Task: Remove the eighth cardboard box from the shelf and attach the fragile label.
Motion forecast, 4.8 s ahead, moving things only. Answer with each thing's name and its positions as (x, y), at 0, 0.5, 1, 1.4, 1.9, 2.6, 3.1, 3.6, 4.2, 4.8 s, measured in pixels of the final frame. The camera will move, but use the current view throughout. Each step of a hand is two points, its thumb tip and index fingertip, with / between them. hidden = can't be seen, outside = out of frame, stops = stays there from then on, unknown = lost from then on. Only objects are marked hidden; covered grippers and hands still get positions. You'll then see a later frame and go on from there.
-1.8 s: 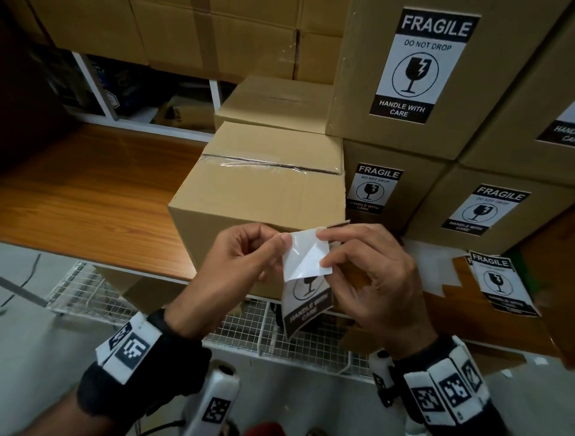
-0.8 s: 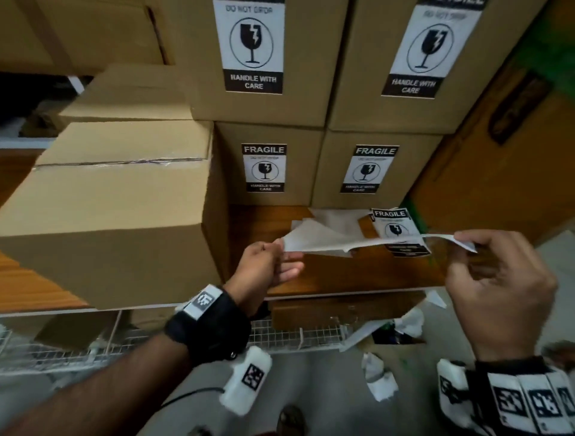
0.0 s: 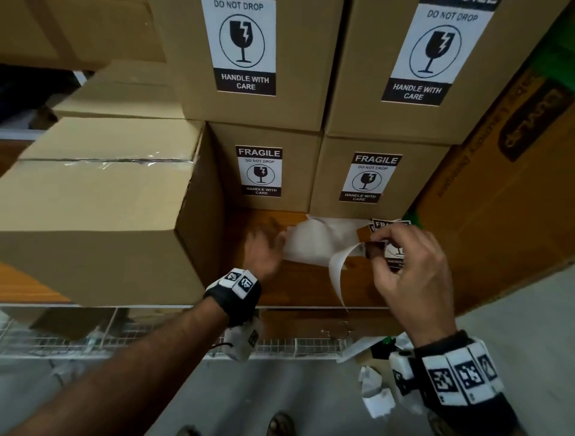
fragile label: (346, 261) (204, 293) (17, 355) (49, 325) (34, 318) (51, 304) (45, 302) (43, 294) (13, 299) (6, 303)
left hand: (288, 227)/(282, 234) (213, 295)/(200, 278) (40, 327)/(11, 348) (63, 292)/(64, 291) (58, 286)/(46, 279) (73, 273)/(40, 272) (81, 270)/(2, 211) (56, 258)/(34, 215) (57, 269)/(30, 215) (70, 252)/(33, 221)
right hand: (372, 255)/(373, 240) (237, 289)/(221, 269) (113, 325)/(133, 286) (125, 303)/(132, 302) (116, 288)/(137, 277) (125, 278)/(142, 274) (122, 275)/(142, 273) (121, 273)/(161, 277) (93, 261)/(130, 220) (104, 246)/(133, 218)

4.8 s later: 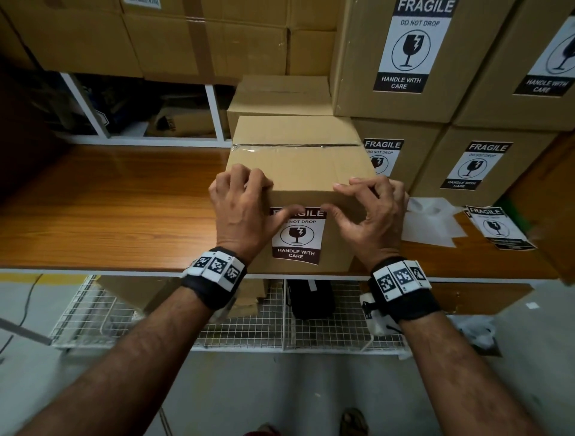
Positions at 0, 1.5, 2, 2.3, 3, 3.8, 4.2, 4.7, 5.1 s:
left hand: (304, 208)/(266, 187) (249, 196)/(261, 184) (250, 193)/(262, 184) (274, 207)/(263, 186) (270, 204)/(263, 186) (234, 182)/(261, 182) (274, 206)/(263, 184) (267, 217)/(261, 184) (267, 218)/(264, 183)
right hand: (325, 205)/(341, 185) (298, 283)/(268, 255) (296, 273)/(269, 250) (315, 264)/(297, 234) (312, 259)/(281, 233) (307, 236)/(275, 208) (339, 260)/(315, 224) (302, 274)/(271, 255) (317, 253)/(300, 210)

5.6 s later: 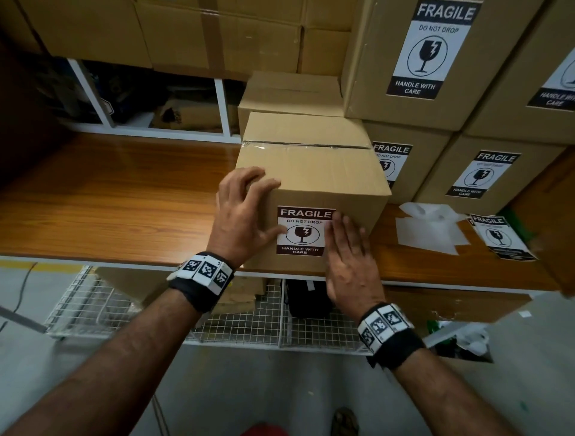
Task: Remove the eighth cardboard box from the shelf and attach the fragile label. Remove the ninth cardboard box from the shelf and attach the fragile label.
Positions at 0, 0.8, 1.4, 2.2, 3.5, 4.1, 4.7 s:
taped cardboard box: (310, 189) (303, 189) (142, 122) outside outside outside outside
left hand: (286, 230)/(272, 181) (266, 235)/(234, 166) (105, 213)/(17, 99) outside (253, 27)/outside (15, 120)/outside outside
right hand: (332, 273)/(331, 222) (336, 225)/(358, 184) (212, 186)/(238, 110) outside (314, 16)/outside (111, 75)/(105, 42) outside

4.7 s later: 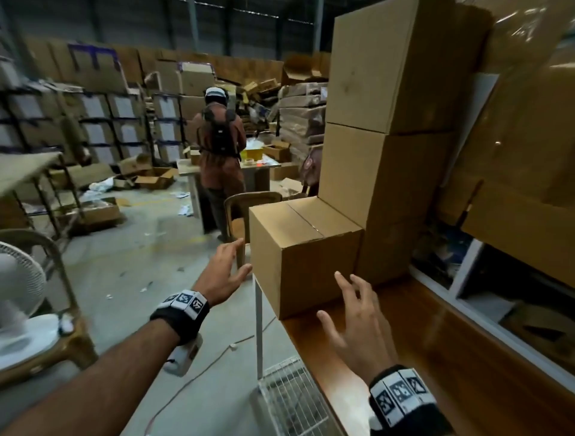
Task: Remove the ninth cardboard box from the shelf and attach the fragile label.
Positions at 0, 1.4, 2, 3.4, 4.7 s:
taped cardboard box: (304, 252) (303, 314) outside hidden hidden
left hand: (251, 266)/(243, 240) (241, 329)/(252, 270) outside unknown
right hand: (320, 311)/(337, 273) (300, 370)/(345, 331) unknown

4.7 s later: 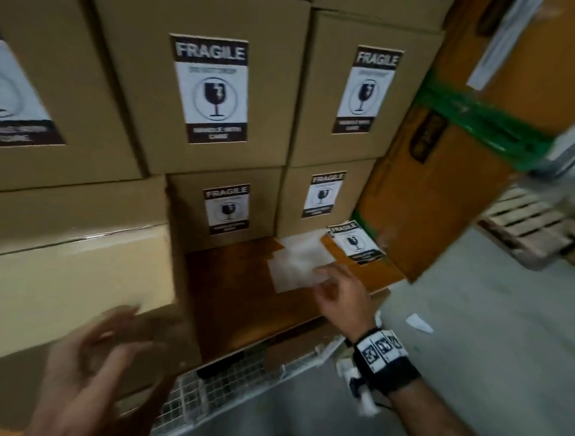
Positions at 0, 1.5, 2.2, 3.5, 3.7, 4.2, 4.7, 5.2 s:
fragile label: (356, 243) (276, 295) (163, 341) (38, 394) (34, 395) (33, 404) outside outside
left hand: (168, 361)/(172, 327) (266, 277)/(267, 291) (73, 381)/(124, 378) outside outside outside outside outside
right hand: (311, 284)/(311, 273) (300, 305)/(300, 292) (145, 382)/(140, 345) outside outside outside outside outside

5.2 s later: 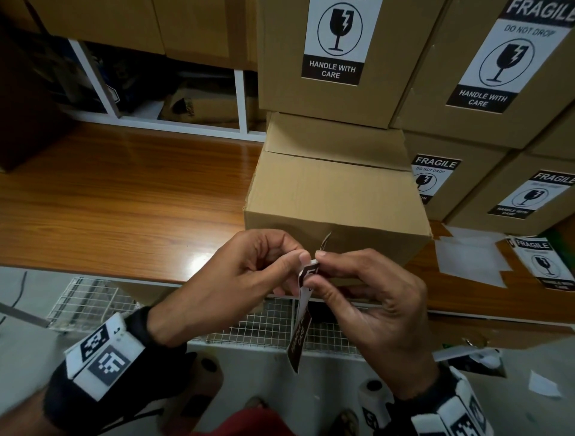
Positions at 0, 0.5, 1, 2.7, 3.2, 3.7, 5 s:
fragile label: (304, 306) (303, 299) (289, 282) hidden hidden hidden (337, 297)
white label backing paper: hidden (303, 268) (292, 255) hidden hidden (253, 167) hidden
left hand: (304, 256)/(306, 274) (305, 253)/(304, 275) (283, 234)/(279, 257) unknown
right hand: (316, 286)/(321, 259) (317, 278)/(319, 273) (317, 273)/(318, 270) unknown

